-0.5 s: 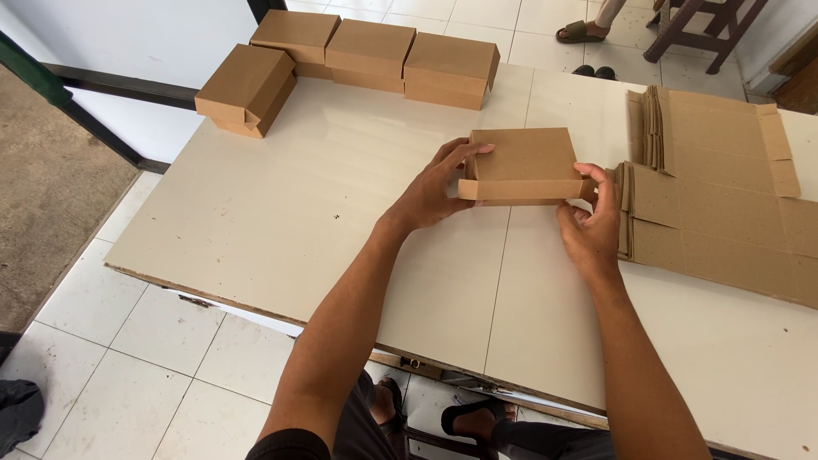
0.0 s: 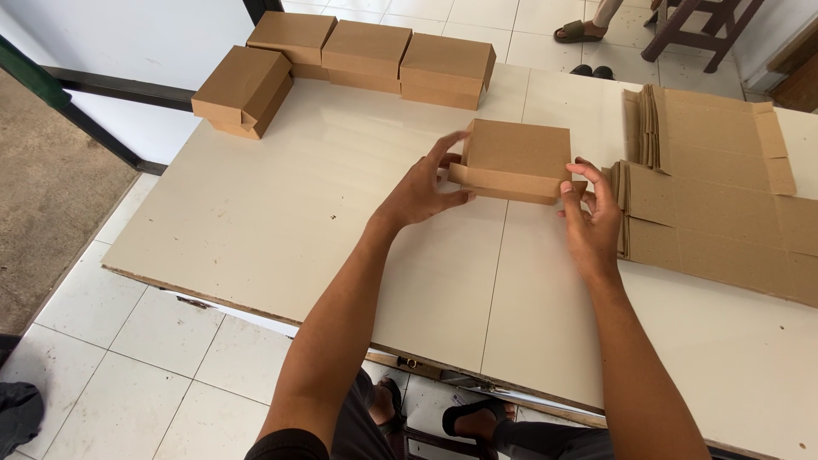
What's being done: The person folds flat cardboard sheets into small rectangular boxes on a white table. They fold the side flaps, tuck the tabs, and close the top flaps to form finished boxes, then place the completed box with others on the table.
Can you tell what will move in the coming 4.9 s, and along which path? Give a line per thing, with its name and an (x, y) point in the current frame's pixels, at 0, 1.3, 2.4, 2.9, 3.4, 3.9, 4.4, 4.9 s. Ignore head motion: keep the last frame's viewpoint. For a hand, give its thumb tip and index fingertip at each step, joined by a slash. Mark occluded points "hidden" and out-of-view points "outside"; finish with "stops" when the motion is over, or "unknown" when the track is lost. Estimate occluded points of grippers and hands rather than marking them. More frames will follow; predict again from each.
left hand: (474, 196)/(471, 132) (462, 159)/(463, 141) (462, 163)/(459, 135) (480, 169)/(473, 134) (519, 213)/(502, 133) (526, 217)/(514, 143) (529, 221)/(513, 143) (515, 235)/(511, 141)
right hand: (568, 185)/(570, 167) (567, 184)/(568, 171) (566, 185)/(568, 170) (562, 185)/(553, 176) (537, 197)/(526, 182) (549, 192)/(548, 175) (549, 190)/(552, 171) (535, 199)/(572, 159)

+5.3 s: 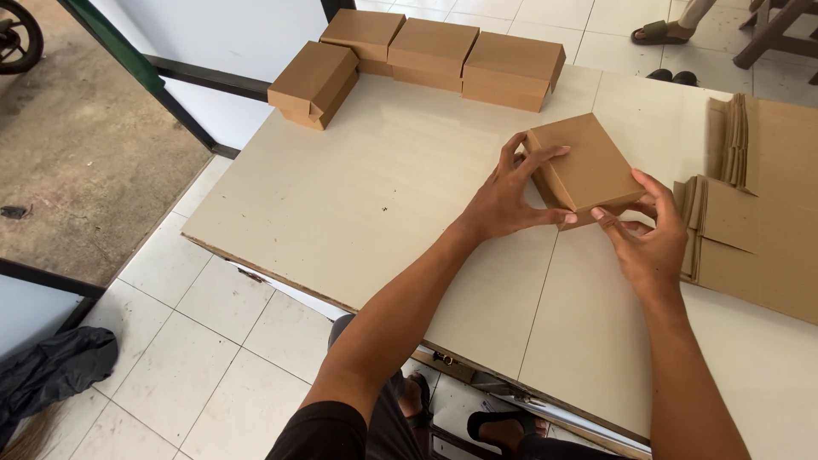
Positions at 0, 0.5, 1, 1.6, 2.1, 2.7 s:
small brown cardboard box: (583, 169) (574, 171) (568, 183) (513, 243) (515, 218) (398, 219)
left hand: (569, 226)/(561, 152) (569, 232)/(557, 153) (535, 198)/(537, 164) (462, 283)/(467, 253) (489, 268)/(496, 226) (396, 266)/(387, 224)
right hand: (594, 211)/(632, 172) (588, 213)/(626, 176) (568, 239)/(600, 180) (553, 277)/(545, 211) (563, 231)/(569, 187) (556, 256)/(569, 191)

